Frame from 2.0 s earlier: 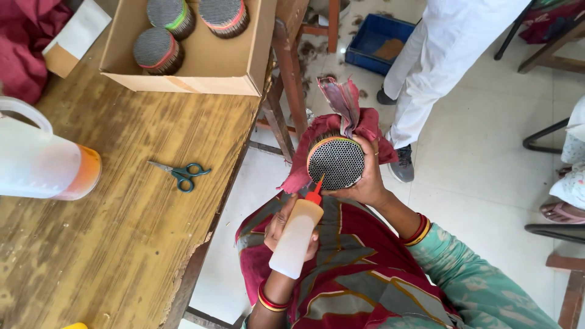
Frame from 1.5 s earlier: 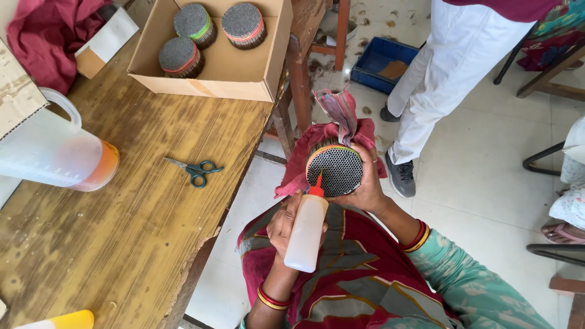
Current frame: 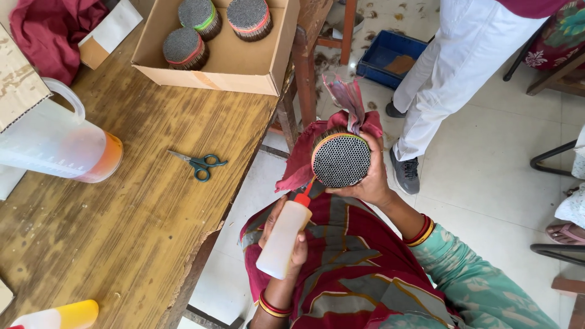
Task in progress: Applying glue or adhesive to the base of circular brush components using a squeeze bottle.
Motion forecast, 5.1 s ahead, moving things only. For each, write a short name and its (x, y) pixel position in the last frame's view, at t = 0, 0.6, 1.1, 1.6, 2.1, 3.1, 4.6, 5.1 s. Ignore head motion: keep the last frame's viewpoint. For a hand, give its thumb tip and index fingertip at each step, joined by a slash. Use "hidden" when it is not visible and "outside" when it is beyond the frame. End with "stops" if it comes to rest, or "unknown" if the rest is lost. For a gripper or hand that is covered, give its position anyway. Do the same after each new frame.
translucent glue squeeze bottle with red nozzle: (284, 238) (296, 232) (303, 230) (302, 234) (304, 228) (308, 230) (306, 234) (311, 240)
left hand: (303, 231)/(287, 202) (315, 219)/(285, 192) (322, 215)/(287, 192) (321, 218)/(286, 195) (323, 215)/(286, 191) (326, 214)/(294, 191) (324, 218)/(300, 200) (330, 228)/(301, 199)

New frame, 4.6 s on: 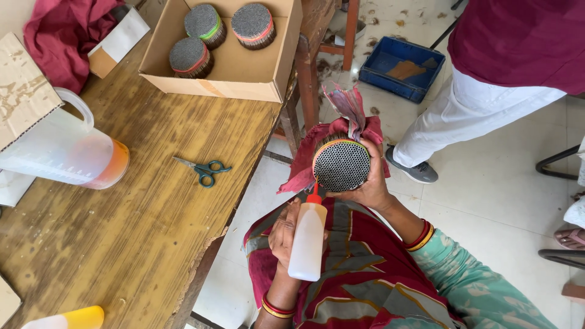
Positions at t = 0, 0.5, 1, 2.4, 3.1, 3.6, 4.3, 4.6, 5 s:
translucent glue squeeze bottle with red nozzle: (309, 239) (313, 245) (316, 242) (324, 249) (332, 242) (316, 249) (301, 244) (305, 243) (316, 236)
red cloth rag: (336, 130) (337, 131) (336, 134) (349, 122) (344, 122) (344, 122) (344, 122) (344, 123) (341, 127)
left hand: (326, 224)/(302, 206) (333, 234)/(304, 205) (336, 229)/(306, 199) (345, 240)/(317, 210) (345, 227)/(320, 202) (337, 239)/(310, 207) (323, 236)/(301, 208) (326, 236)/(302, 205) (336, 227)/(310, 195)
right hand: (330, 197)/(360, 141) (329, 198)/(358, 142) (329, 202)/(354, 147) (332, 190)/(369, 133) (328, 191)/(362, 134) (330, 191)/(364, 134) (330, 191)/(363, 134) (329, 192)/(362, 135) (328, 194)/(359, 140)

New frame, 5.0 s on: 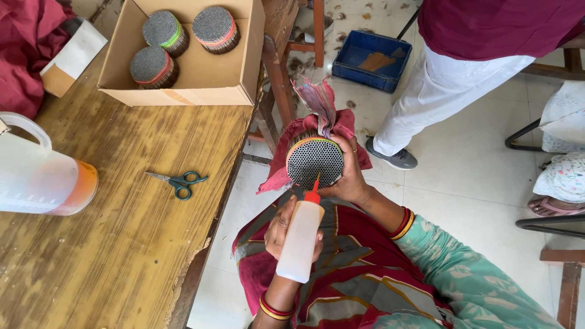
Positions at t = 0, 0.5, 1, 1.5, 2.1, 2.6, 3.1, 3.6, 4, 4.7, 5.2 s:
translucent glue squeeze bottle with red nozzle: (301, 239) (308, 231) (310, 242) (306, 244) (310, 239) (302, 245) (279, 240) (279, 239) (287, 227) (293, 227) (284, 233)
left hand: (320, 227)/(290, 198) (329, 218)/(295, 193) (328, 227)/(296, 200) (325, 229)/(292, 204) (328, 226)/(299, 205) (321, 231)/(291, 204) (296, 235)/(283, 207) (297, 231)/(274, 202) (308, 211)/(273, 189) (311, 211)/(273, 190) (302, 217)/(268, 195)

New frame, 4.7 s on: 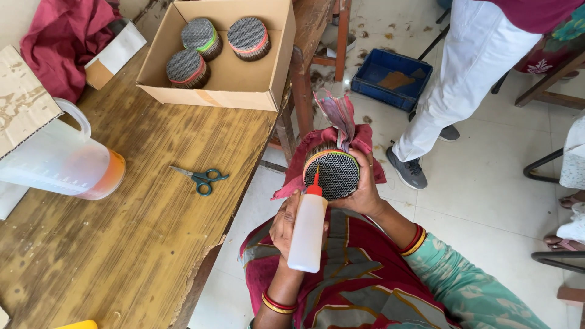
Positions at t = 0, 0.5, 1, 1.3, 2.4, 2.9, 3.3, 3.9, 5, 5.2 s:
translucent glue squeeze bottle with red nozzle: (309, 230) (299, 235) (299, 235) (300, 230) (281, 240) (294, 241) (299, 238) (244, 277) (150, 228) (150, 230)
round brush bundle with orange and green bands: (331, 173) (336, 170) (336, 171) (335, 172) (336, 171) (335, 169) (333, 169) (278, 136) (191, 158) (166, 137)
red cloth rag: (329, 135) (331, 134) (331, 135) (330, 135) (329, 135) (326, 135) (325, 135) (251, 167) (233, 139) (231, 142)
left hand: (329, 217)/(293, 192) (319, 221)/(287, 196) (318, 219)/(285, 197) (320, 217)/(286, 194) (300, 227)/(274, 203) (312, 227)/(282, 205) (319, 224)/(284, 203) (260, 269)/(237, 227) (145, 223)/(161, 202) (144, 228)/(163, 204)
right hand: (324, 204)/(349, 152) (324, 203)/(355, 147) (325, 203)/(355, 148) (325, 203)/(353, 150) (325, 202)/(353, 148) (324, 202)/(352, 146) (323, 202)/(351, 147) (280, 185)/(286, 94) (194, 185)/(172, 132) (160, 159)/(149, 111)

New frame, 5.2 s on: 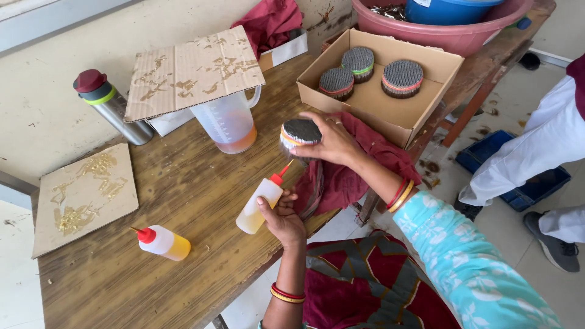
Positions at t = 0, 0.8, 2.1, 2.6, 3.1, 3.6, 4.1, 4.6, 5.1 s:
translucent glue squeeze bottle with red nozzle: (261, 205) (276, 212) (298, 215) (294, 205) (297, 213) (329, 256) (343, 278) (327, 287) (319, 291)
round brush bundle with orange and green bands: (301, 137) (280, 135) stops
red cloth rag: (355, 164) (351, 186) (341, 187) (465, 95) (454, 99) (487, 292) (435, 315) (445, 327) (439, 305)
round brush bundle with red band: (402, 79) (402, 79) (402, 79) (402, 79) (403, 57) (406, 270) (380, 313) (373, 308) (366, 298)
left hand: (259, 201)/(276, 188) (276, 208)/(292, 198) (299, 217)/(310, 186) (295, 202)/(312, 186) (304, 208)/(311, 194) (333, 265)/(347, 236) (346, 279)/(363, 275) (325, 283)/(344, 274) (312, 288)/(331, 278)
right hand: (295, 154)/(303, 114) (355, 169)/(351, 160) (357, 156)/(353, 150) (449, 47)/(455, 36) (390, 75)/(428, 49) (412, 306)/(411, 238) (424, 290)/(421, 283) outside/(390, 281) outside/(376, 270)

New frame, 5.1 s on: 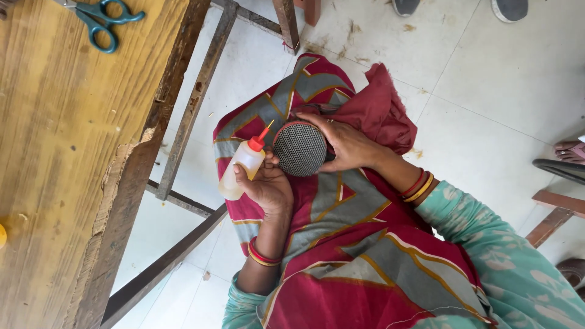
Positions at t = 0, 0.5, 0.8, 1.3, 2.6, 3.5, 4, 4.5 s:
translucent glue squeeze bottle with red nozzle: (243, 168) (235, 152) (259, 124) (274, 208) (315, 209) stops
round brush bundle with red band: (300, 148) (303, 159) (314, 152) (312, 142) stops
left hand: (231, 170)/(253, 147) (229, 152)/(253, 130) (257, 121)/(286, 114) (290, 201)/(276, 179) (332, 200)/(312, 171) stops
right hand: (315, 177)/(299, 115) (314, 195)/(303, 126) (324, 187)/(316, 118) (316, 173)/(323, 110) (320, 176)/(319, 115) stops

